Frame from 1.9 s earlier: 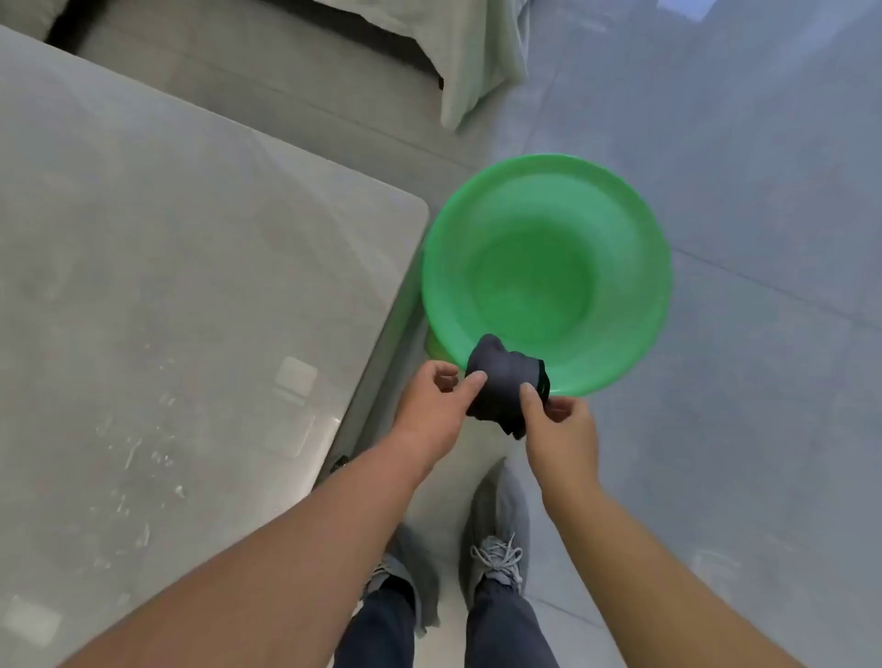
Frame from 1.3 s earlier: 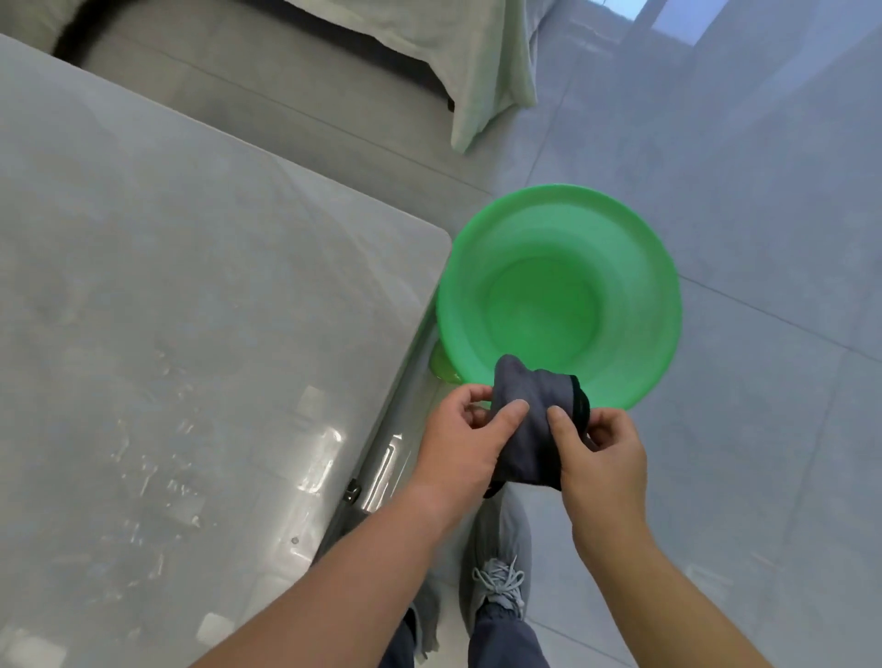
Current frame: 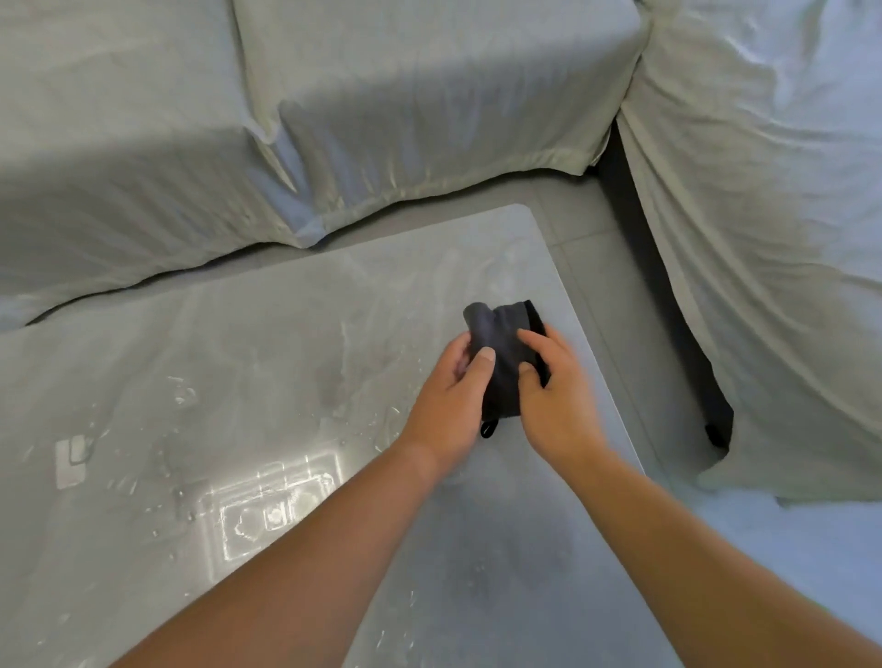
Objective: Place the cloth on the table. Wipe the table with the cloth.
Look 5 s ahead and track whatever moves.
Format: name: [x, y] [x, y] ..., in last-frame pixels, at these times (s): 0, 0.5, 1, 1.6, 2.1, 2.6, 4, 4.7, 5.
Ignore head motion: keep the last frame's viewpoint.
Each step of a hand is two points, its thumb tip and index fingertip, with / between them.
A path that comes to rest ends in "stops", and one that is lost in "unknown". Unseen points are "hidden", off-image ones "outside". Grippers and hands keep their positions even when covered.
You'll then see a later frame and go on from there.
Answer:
dark gray folded cloth: [504, 355] [513, 323] [469, 285] [508, 237] [481, 311] [501, 398] [541, 492] [600, 557] [615, 603]
left hand: [489, 347]/[502, 328] [421, 344]/[397, 318] [423, 359]/[392, 318] [420, 363]/[391, 320] [419, 365]/[391, 320] [434, 473]/[401, 425] [463, 590]/[426, 529] [457, 622]/[424, 549] outside/[457, 623]
right hand: [528, 361]/[521, 326] [471, 345]/[485, 301] [450, 316]/[448, 274] [483, 252]/[493, 211] [463, 338]/[465, 294] [490, 432]/[480, 386] [532, 527]/[518, 474] [570, 578]/[585, 520] [598, 638]/[596, 570]

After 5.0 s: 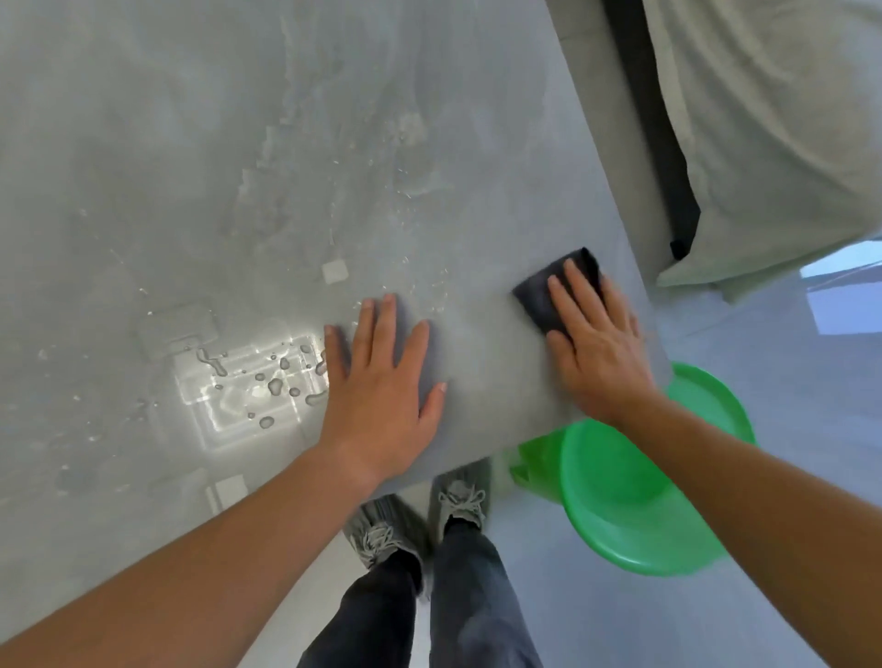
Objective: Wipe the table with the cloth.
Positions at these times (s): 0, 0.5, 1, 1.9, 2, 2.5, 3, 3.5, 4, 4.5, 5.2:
dark gray folded cloth: [571, 302] [616, 320] [475, 329] [409, 312] [433, 238] [439, 195] [428, 130] [382, 85] [377, 51] outside outside
left hand: [441, 376]/[420, 318] [463, 405]/[420, 341] [348, 345]/[311, 297] [313, 304]/[282, 254] [313, 286]/[277, 231] [302, 274]/[279, 234] [289, 203]/[255, 161] [271, 199]/[259, 161] [260, 127]/[223, 89] [254, 121]/[224, 86] [261, 132]/[222, 86]
right hand: [553, 331]/[555, 280] [589, 344]/[605, 296] [453, 362]/[456, 303] [400, 346]/[388, 296] [415, 270]/[414, 215] [417, 220]/[425, 166] [406, 153]/[409, 101] [367, 110]/[362, 63] [361, 80]/[357, 28] [342, 16]/outside [255, 33]/outside

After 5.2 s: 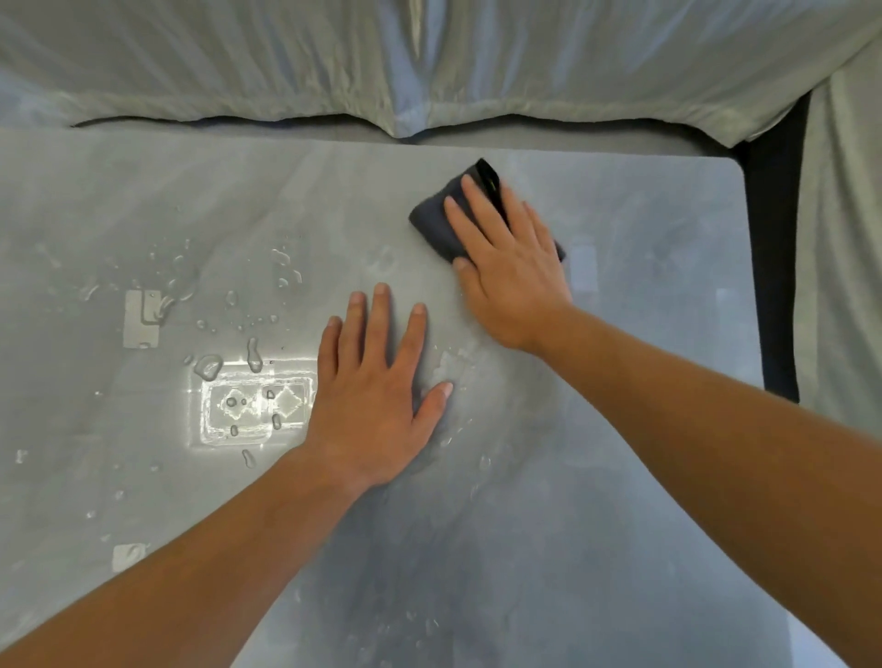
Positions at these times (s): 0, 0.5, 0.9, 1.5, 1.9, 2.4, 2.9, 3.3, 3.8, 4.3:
dark gray folded cloth: [478, 220] [456, 270] [469, 299] [529, 277] [509, 333] [515, 366] [525, 404] [493, 485] [507, 530] [514, 626]
left hand: [445, 376]/[414, 302] [432, 382]/[401, 315] [416, 414]/[387, 338] [411, 436]/[381, 360] [415, 463]/[380, 373] [391, 522]/[366, 439] [374, 544]/[351, 457] [376, 633]/[351, 537] [360, 654]/[333, 552] outside/[302, 642]
right hand: [463, 257]/[456, 200] [447, 309]/[432, 254] [456, 338]/[441, 283] [502, 303]/[511, 246] [493, 368]/[492, 310] [493, 399]/[497, 340] [502, 433]/[512, 373] [478, 524]/[474, 461] [490, 568]/[486, 501] [490, 660]/[501, 595]

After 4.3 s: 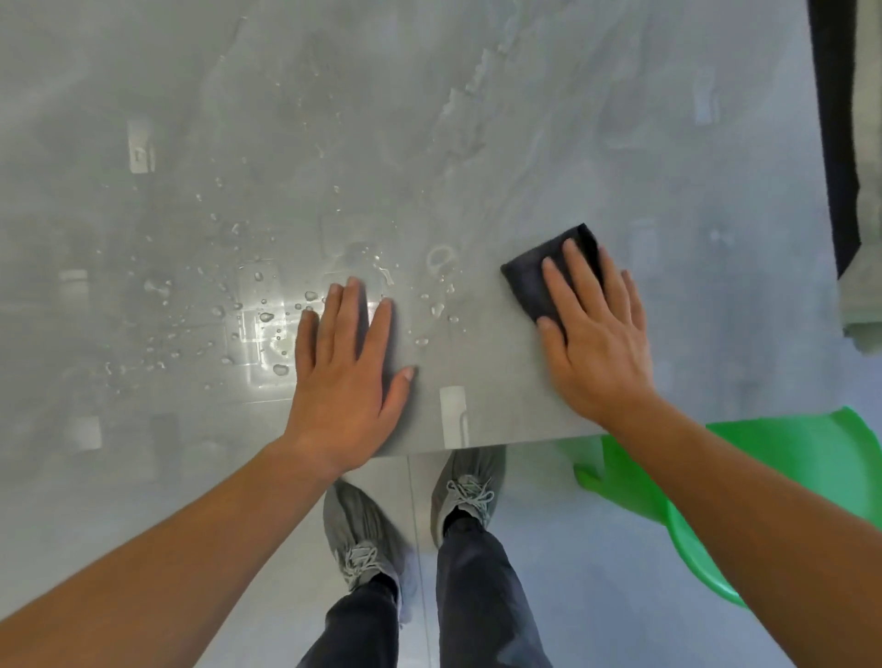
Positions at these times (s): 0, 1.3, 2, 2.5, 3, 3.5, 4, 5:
dark gray folded cloth: [565, 282] [413, 375] [445, 237] [438, 224] [434, 158] [418, 83] [405, 19] outside
left hand: [406, 363]/[380, 299] [329, 358]/[329, 305] [333, 353]/[332, 315] [329, 328]/[329, 311] [341, 250]/[329, 222] [291, 119]/[277, 83] [279, 90]/[278, 84] [287, 59]/[265, 41]
right hand: [545, 315]/[552, 261] [392, 413]/[387, 358] [421, 262]/[429, 204] [420, 261]/[418, 201] [423, 204]/[413, 147] [399, 120]/[400, 62] [380, 48]/outside outside

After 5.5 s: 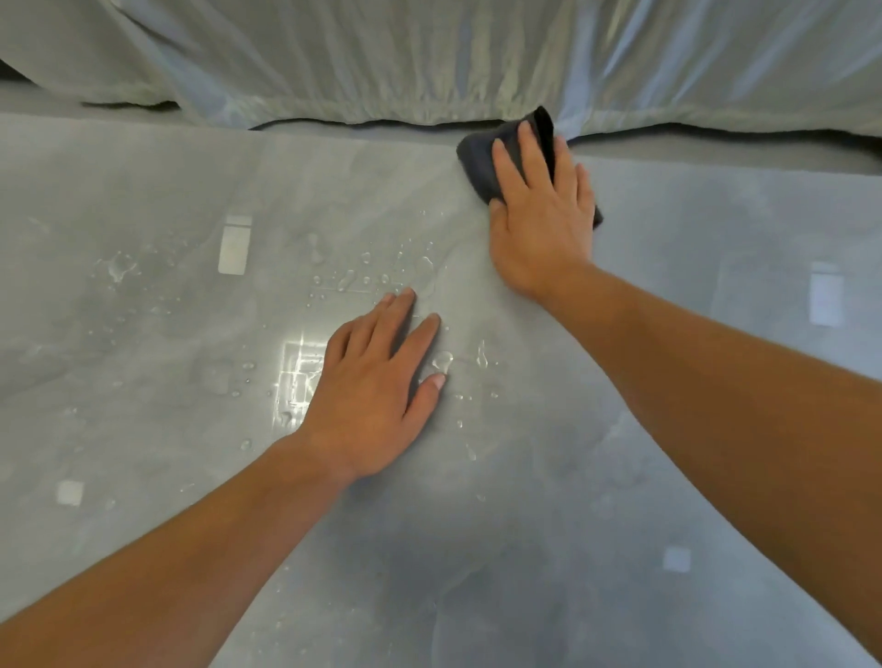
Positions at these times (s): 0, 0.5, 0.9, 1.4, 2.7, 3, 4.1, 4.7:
dark gray folded cloth: [522, 169] [496, 186] [473, 173] [461, 207] [473, 367] [431, 477] [470, 519] [469, 567]
left hand: [435, 370]/[429, 319] [376, 330]/[353, 277] [350, 328]/[338, 268] [349, 333]/[332, 273] [334, 426]/[337, 361] [339, 513]/[336, 438] [321, 658]/[322, 567] outside/[312, 574]
right hand: [502, 201]/[505, 146] [470, 218]/[478, 161] [454, 195]/[461, 140] [447, 238]/[447, 182] [458, 404]/[459, 346] [421, 522]/[411, 462] [457, 560]/[455, 498] [448, 596]/[462, 535]

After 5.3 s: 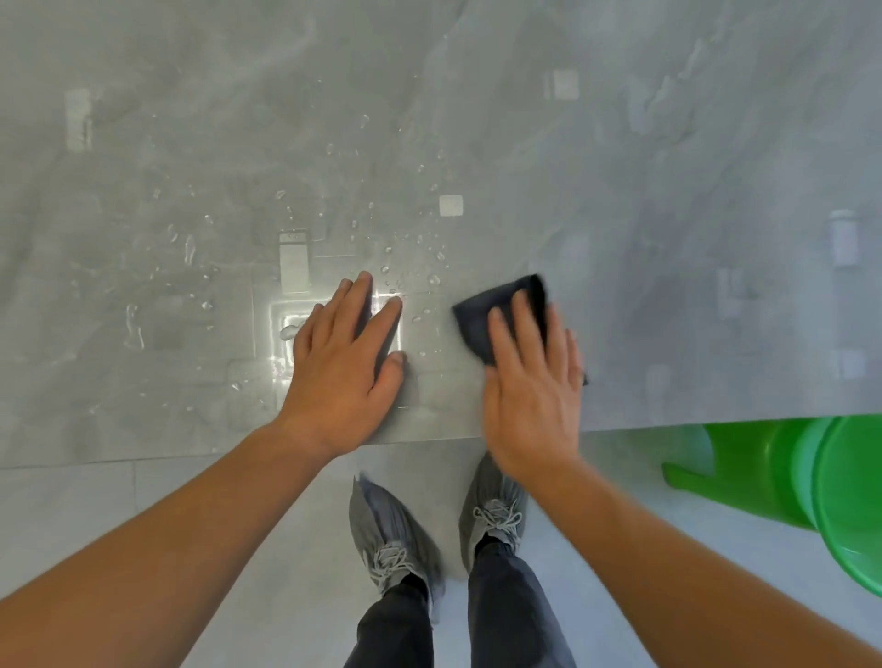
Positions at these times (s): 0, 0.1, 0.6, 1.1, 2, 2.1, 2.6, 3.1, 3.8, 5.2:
dark gray folded cloth: [514, 331] [466, 377] [419, 379] [411, 326] [407, 234] [413, 208] [410, 148] [423, 60] outside outside
left hand: [395, 348]/[397, 299] [386, 340]/[390, 300] [326, 329]/[316, 277] [321, 324]/[318, 279] [319, 271]/[310, 240] [324, 252]/[312, 226] [311, 178]/[296, 141] [308, 43]/outside [307, 36]/[299, 7] [249, 68]/[234, 48]
right hand: [496, 368]/[500, 310] [462, 417]/[449, 361] [408, 423]/[398, 365] [399, 359]/[394, 307] [397, 274]/[387, 223] [409, 246]/[396, 197] [409, 185]/[392, 141] [414, 96]/[408, 51] outside outside

